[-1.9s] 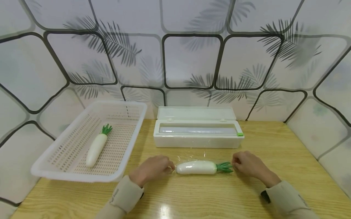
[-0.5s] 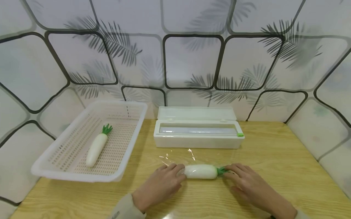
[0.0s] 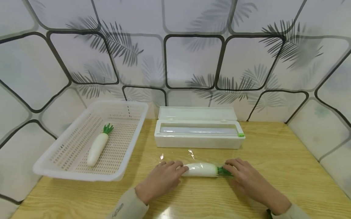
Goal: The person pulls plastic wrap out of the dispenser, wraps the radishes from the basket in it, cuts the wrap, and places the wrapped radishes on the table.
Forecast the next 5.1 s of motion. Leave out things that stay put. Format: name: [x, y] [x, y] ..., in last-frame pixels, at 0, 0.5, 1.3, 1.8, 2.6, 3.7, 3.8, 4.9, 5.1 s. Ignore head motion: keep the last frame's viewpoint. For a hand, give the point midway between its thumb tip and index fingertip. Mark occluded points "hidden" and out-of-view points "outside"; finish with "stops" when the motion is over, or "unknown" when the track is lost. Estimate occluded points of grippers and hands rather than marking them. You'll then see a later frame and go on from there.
white radish with green leaves: [203, 170] [203, 168] [202, 165] [202, 163] [201, 158] [201, 151] stops
clear plastic wrap sheet: [201, 161] [201, 160] [202, 157] [201, 156] [201, 153] [201, 148] [201, 148] [200, 148] [197, 148]
left hand: [184, 173] [183, 170] [181, 164] [181, 161] [179, 158] [178, 148] [177, 148] [179, 151] [181, 148]
right hand: [225, 174] [224, 171] [224, 166] [224, 164] [225, 157] [224, 152] [224, 152] [223, 149] [233, 142]

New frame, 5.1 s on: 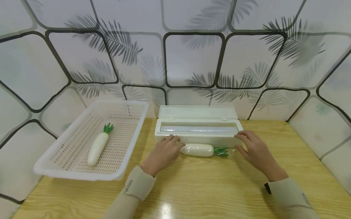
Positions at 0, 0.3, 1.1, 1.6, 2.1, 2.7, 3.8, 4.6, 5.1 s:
left hand: [181, 147] [190, 145] [222, 140] [240, 135] [243, 134] [242, 136] [201, 132] [163, 133] [164, 132]
right hand: [233, 141] [239, 135] [235, 131] [236, 133] [238, 137] [239, 138] [235, 132] stops

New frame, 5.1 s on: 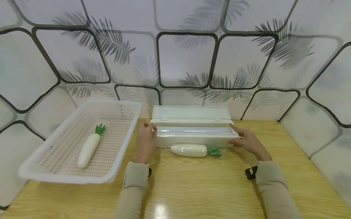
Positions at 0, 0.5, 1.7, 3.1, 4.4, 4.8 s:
left hand: [158, 132] [156, 133] [161, 135] [160, 135] [158, 145] [159, 150]
right hand: [229, 132] [229, 133] [229, 137] [230, 136] [233, 145] [233, 150]

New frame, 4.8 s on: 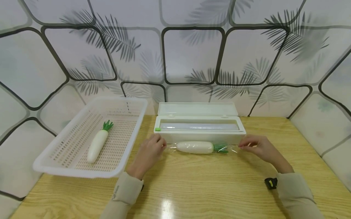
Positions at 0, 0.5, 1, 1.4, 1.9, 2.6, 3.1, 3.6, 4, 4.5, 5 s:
white radish with green leaves: [200, 147] [200, 147] [200, 147] [200, 146] [200, 148] [204, 146] [207, 147] [219, 151] [240, 151] [259, 150] [262, 149]
clear plastic wrap sheet: [201, 147] [201, 148] [200, 146] [200, 146] [200, 148] [204, 146] [207, 147] [219, 151] [240, 152] [259, 150] [262, 150]
left hand: [165, 146] [167, 149] [167, 144] [174, 145] [174, 144] [177, 146] [180, 144] [198, 154] [222, 159] [250, 162] [260, 166]
right hand: [239, 148] [233, 152] [234, 146] [228, 149] [229, 150] [230, 144] [232, 143] [245, 138] [257, 133] [266, 127] [262, 124]

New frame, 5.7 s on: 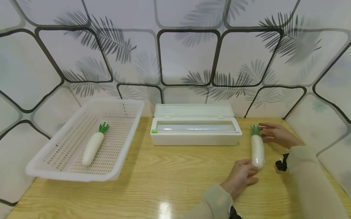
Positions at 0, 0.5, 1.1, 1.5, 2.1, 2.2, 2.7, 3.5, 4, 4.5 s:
white radish with green leaves: [257, 149] [250, 153] stops
clear plastic wrap sheet: [257, 149] [250, 153] stops
left hand: [256, 165] [230, 153] [185, 141] [169, 132] [166, 129] [167, 129] [167, 132] [168, 130] [189, 127] [185, 124]
right hand: [258, 127] [265, 130] [264, 132] [252, 132] [237, 129] [235, 129] [228, 129] [230, 125] stops

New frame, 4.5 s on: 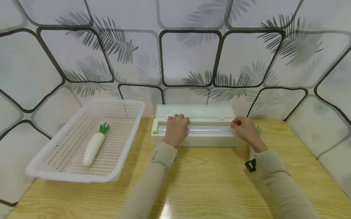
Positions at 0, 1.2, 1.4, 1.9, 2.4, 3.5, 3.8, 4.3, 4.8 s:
clear plastic wrap sheet: [204, 127] [201, 125] [200, 124] [201, 123] [200, 124] [199, 122] [198, 120] [199, 119] [200, 117]
left hand: [186, 124] [169, 121] [168, 120] [167, 119] [166, 121] [164, 114] [164, 110] [163, 106] [163, 103]
right hand: [231, 124] [232, 124] [233, 123] [235, 120] [236, 118] [234, 117] [235, 113] [240, 109] [245, 105]

